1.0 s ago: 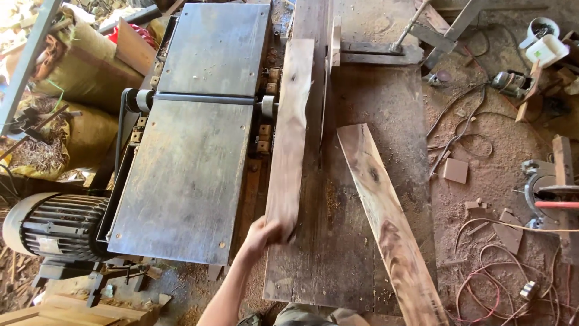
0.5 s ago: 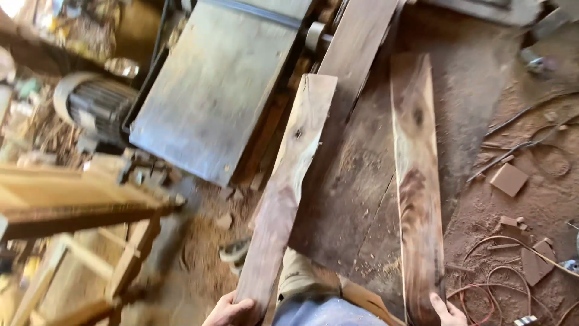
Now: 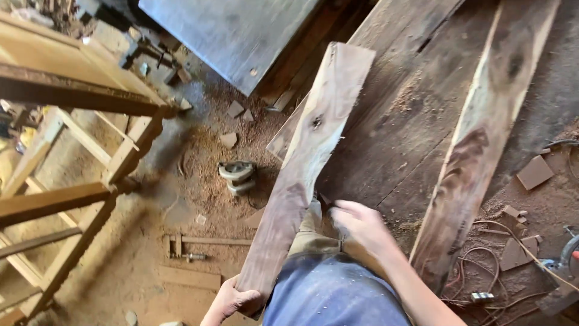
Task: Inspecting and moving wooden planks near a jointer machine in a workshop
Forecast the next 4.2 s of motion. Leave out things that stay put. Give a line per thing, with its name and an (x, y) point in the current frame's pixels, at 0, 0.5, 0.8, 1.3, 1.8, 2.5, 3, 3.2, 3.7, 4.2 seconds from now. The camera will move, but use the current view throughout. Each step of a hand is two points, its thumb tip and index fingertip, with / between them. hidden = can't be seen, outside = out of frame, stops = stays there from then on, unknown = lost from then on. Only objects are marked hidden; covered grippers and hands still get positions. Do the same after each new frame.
wooden plank with a dark knot and pale wavy edge: (303, 172) (352, 180) (480, 215) outside outside outside outside outside outside hidden
reddish wooden plank with dark swirled grain: (472, 145) (472, 145) (472, 145) (483, 140) (492, 214) outside outside outside outside outside
left hand: (257, 294)/(252, 289) (248, 287)/(237, 284) (303, 259)/(284, 261) (505, 229)/(478, 189) (512, 293)/(506, 258) outside outside outside outside outside
right hand: (334, 215)/(335, 204) (310, 230)/(320, 218) (423, 248)/(421, 232) outside outside outside outside outside outside unknown

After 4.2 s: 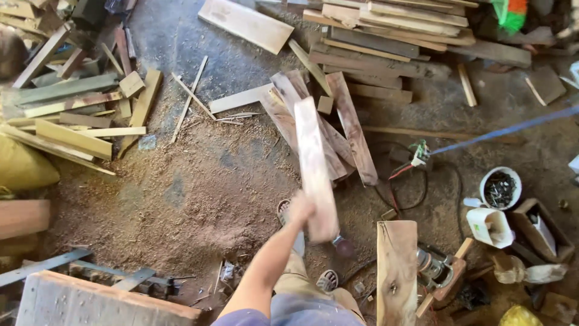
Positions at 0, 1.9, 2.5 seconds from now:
reddish wooden plank with dark swirled grain: (316, 172) (311, 107) (311, 107)
left hand: (311, 201)/(307, 201) (208, 18)/outside (205, 99)/(206, 104)

